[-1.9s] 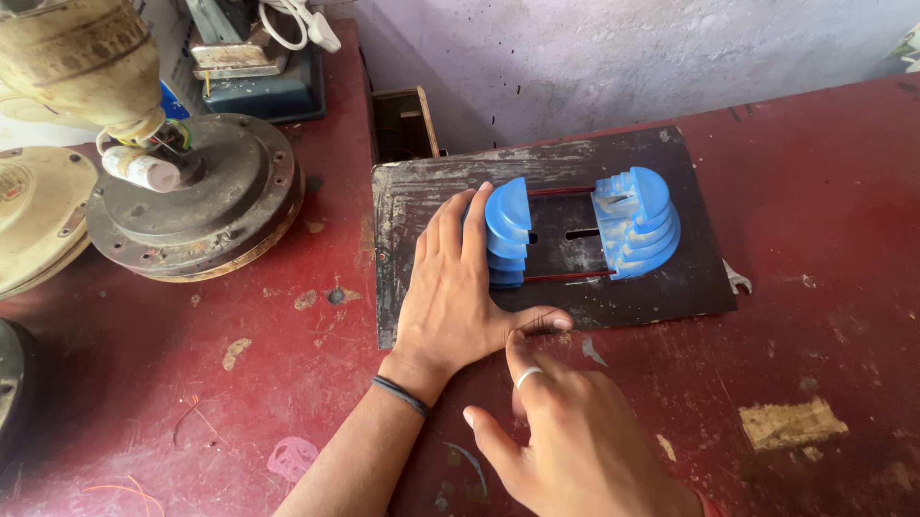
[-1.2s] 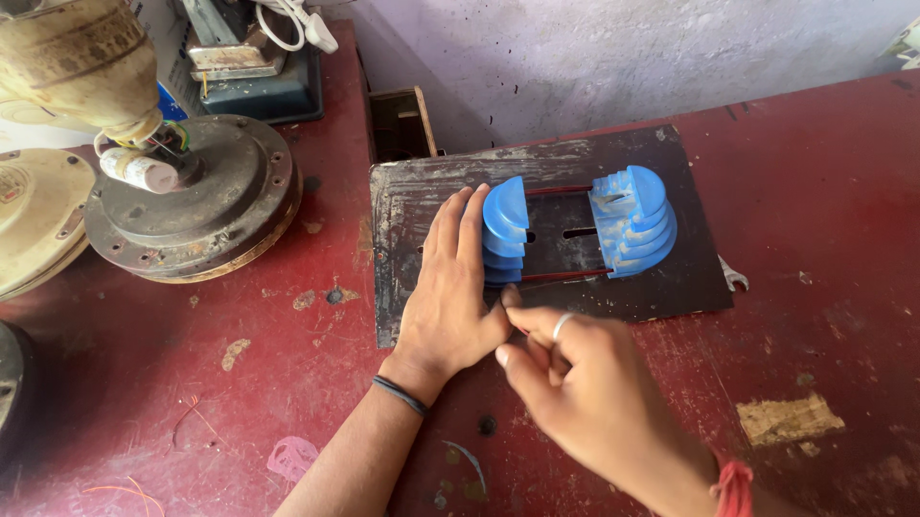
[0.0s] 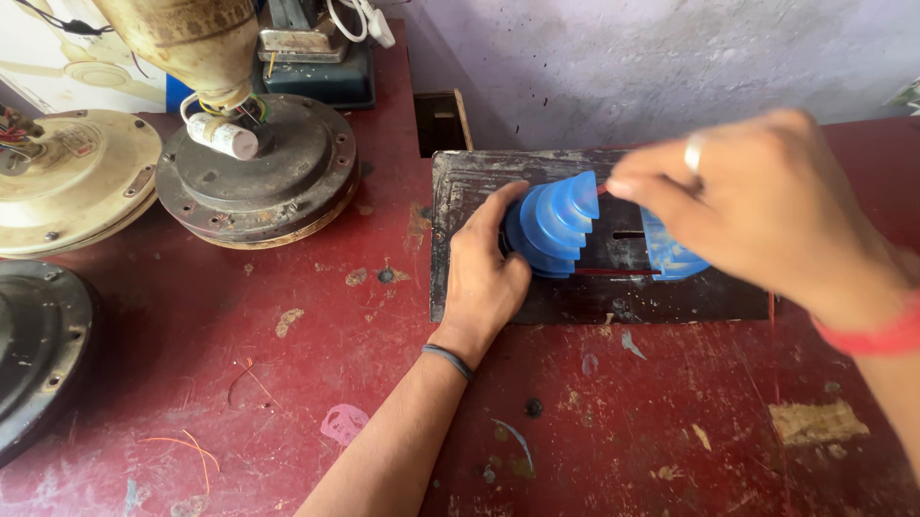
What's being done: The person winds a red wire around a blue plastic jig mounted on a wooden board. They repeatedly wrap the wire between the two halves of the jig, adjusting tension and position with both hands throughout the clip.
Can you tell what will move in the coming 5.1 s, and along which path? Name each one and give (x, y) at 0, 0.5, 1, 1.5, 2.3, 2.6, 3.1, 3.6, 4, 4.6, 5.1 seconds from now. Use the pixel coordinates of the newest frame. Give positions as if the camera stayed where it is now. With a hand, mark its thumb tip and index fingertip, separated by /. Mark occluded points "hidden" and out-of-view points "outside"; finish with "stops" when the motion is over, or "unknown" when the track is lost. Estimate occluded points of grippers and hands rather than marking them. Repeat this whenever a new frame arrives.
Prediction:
thin red wire: (615, 271) (692, 227) (691, 225) (710, 269) (700, 220) (694, 219) (710, 217) (720, 227) (620, 276) (618, 272) (608, 273)
left hand: (502, 253)/(522, 184) (494, 236)/(512, 190) (505, 255)/(519, 192) (576, 281)/(529, 181) (572, 283)/(530, 181) (573, 282)/(532, 181) (577, 282)/(535, 184) (570, 288)/(535, 188) (573, 284)/(538, 185) stops
right hand: (637, 188)/(635, 176) (548, 144)/(596, 116) (625, 172)/(663, 175) (660, 84)/(666, 100) (677, 152)/(717, 133) (691, 166)/(716, 182) (674, 141)/(703, 143) (670, 59)/(696, 63) (752, 72)/(777, 92) (733, 211)/(737, 222) (722, 251)/(718, 246)

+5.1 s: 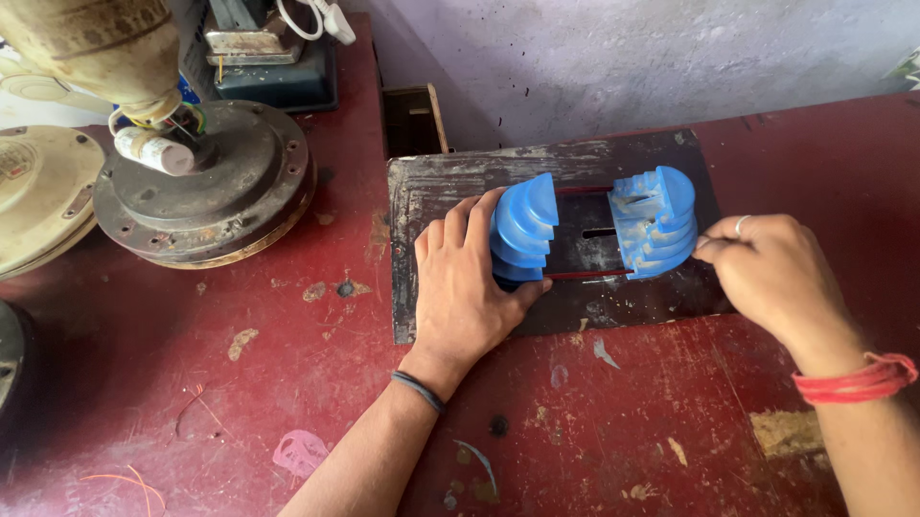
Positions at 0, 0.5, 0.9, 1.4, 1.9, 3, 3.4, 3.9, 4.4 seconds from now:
thin red wire: (589, 273) (589, 275) (585, 274) (583, 274) (584, 275) (605, 255) (531, 186) (698, 270) (700, 275)
left hand: (544, 285)/(498, 187) (546, 284)/(498, 187) (550, 297)/(494, 176) (584, 319)/(497, 180) (543, 283)/(500, 183) (474, 272)/(478, 190) (469, 262)/(472, 186) (464, 233)/(477, 212) (530, 289)/(485, 193)
right hand: (706, 246)/(704, 240) (686, 288)/(699, 300) (570, 330)/(582, 311) (516, 381)/(535, 322) (512, 392)/(524, 302) (656, 241)/(665, 233) (580, 139)/(620, 108) (539, 148)/(609, 126) (647, 74)/(666, 95)

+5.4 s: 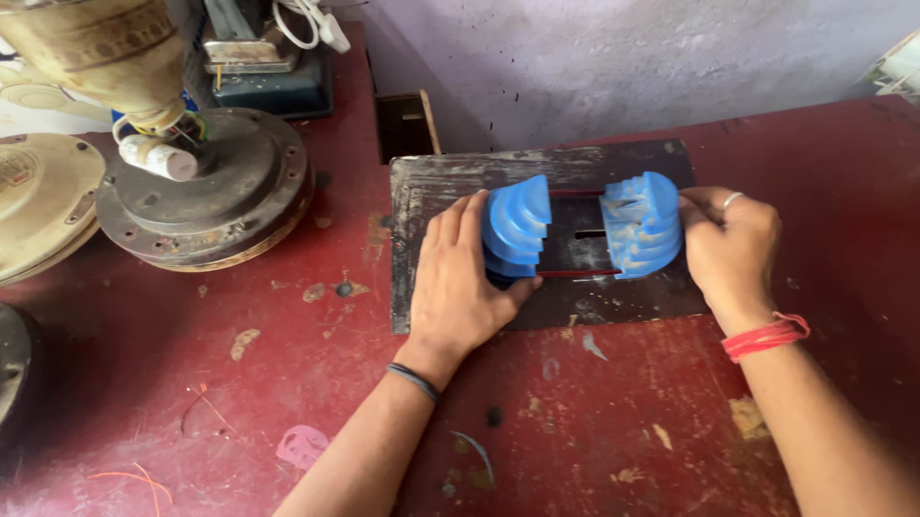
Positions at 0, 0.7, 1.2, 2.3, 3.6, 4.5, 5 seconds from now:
thin red wire: (579, 273) (572, 264) (571, 267) (574, 268) (568, 268) (569, 270) (563, 258)
left hand: (532, 277)/(479, 187) (577, 384)/(575, 385) (505, 322)/(516, 325) (473, 198)/(477, 190) (474, 212)/(489, 180) (507, 286)/(529, 280) (455, 247)/(454, 191)
right hand: (682, 197)/(679, 192) (686, 188)/(685, 184) (680, 190)/(679, 188) (687, 196)/(684, 193) (576, 289)/(580, 272) (482, 361)/(509, 359) (486, 367)/(529, 364)

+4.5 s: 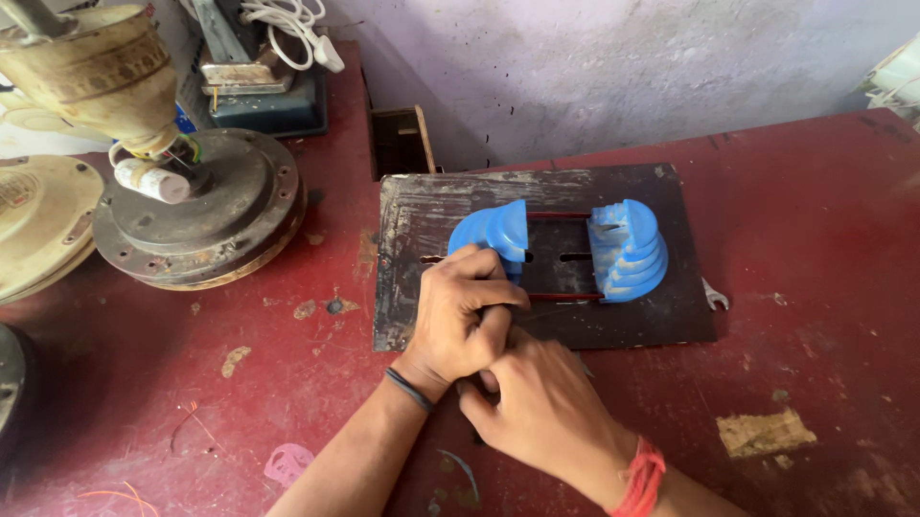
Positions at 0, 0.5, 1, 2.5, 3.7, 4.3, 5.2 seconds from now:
black wooden board with blue winding jig: (543, 258) (561, 248) (561, 247) (558, 275) (598, 328) (584, 359) (576, 282)
thin red wire: (561, 297) (555, 285) (576, 278) (517, 307) (548, 228) (636, 323) (606, 242)
left hand: (497, 312)/(519, 306) (444, 271)/(444, 214) (448, 271)/(431, 252) (496, 298)/(485, 231) (476, 331)/(502, 264) (456, 291)/(460, 265) (437, 190)/(444, 167)
right hand: (469, 390)/(498, 388) (474, 396)/(518, 393) (489, 365)/(518, 353) (492, 372)/(515, 369) (588, 201)/(586, 186) (610, 220)/(603, 217) (704, 266)/(690, 244)

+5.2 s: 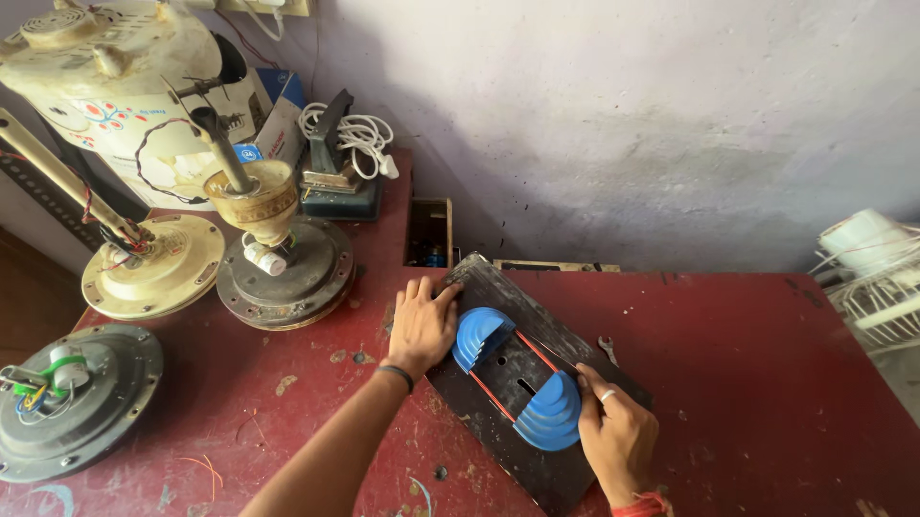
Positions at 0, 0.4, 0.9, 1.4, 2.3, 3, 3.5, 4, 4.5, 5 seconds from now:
black wooden board with blue winding jig: (515, 376) (526, 335) (520, 322) (522, 335) stops
thin red wire: (538, 355) (521, 366) (514, 343) (520, 365) (527, 369) (529, 369) (532, 369) (531, 373) stops
left hand: (450, 304)/(457, 287) (434, 334)/(434, 295) (466, 265)/(464, 249) (438, 301)/(415, 271) (435, 331)/(405, 328) (436, 328)/(401, 326) (430, 348)/(439, 306) (483, 400)/(462, 382) (492, 407)/(464, 371) (488, 390)/(464, 370)
right hand: (585, 380)/(581, 366) (588, 305)/(587, 297) (581, 291)/(583, 284) (569, 293)/(576, 289) (574, 291)/(584, 293) (609, 322)/(607, 323) (593, 370)/(597, 354) (536, 399)/(555, 378) (449, 435)/(488, 404) (399, 487)/(441, 477)

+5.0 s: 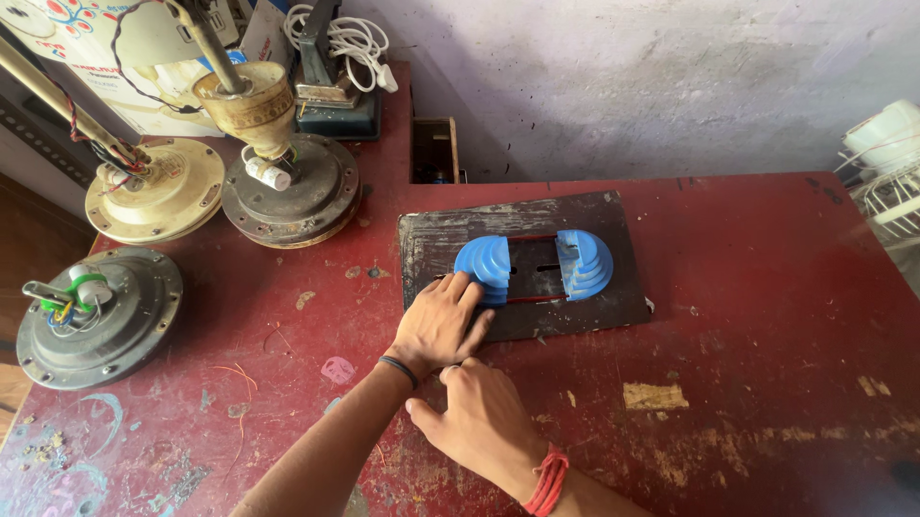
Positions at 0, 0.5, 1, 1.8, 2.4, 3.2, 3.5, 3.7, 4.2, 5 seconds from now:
thin red wire: (535, 299) (535, 298) (513, 363) (525, 230) (599, 311) (538, 298) stops
left hand: (495, 317)/(471, 299) (498, 323)/(470, 293) (483, 309)/(459, 274) (466, 296)/(457, 256) (452, 283)/(455, 270) (445, 271)/(448, 265) (447, 274)/(450, 265) (447, 274)/(449, 265) (447, 276)/(449, 267) (456, 299)/(458, 264)
right hand: (413, 404)/(452, 395) (412, 409)/(441, 395) (538, 400)/(533, 414) (557, 210)/(555, 203) (512, 207)/(544, 203) (522, 218)/(568, 220) (565, 224)/(581, 227) (589, 227)/(598, 240) (618, 259)/(613, 251) (567, 316)/(573, 301)

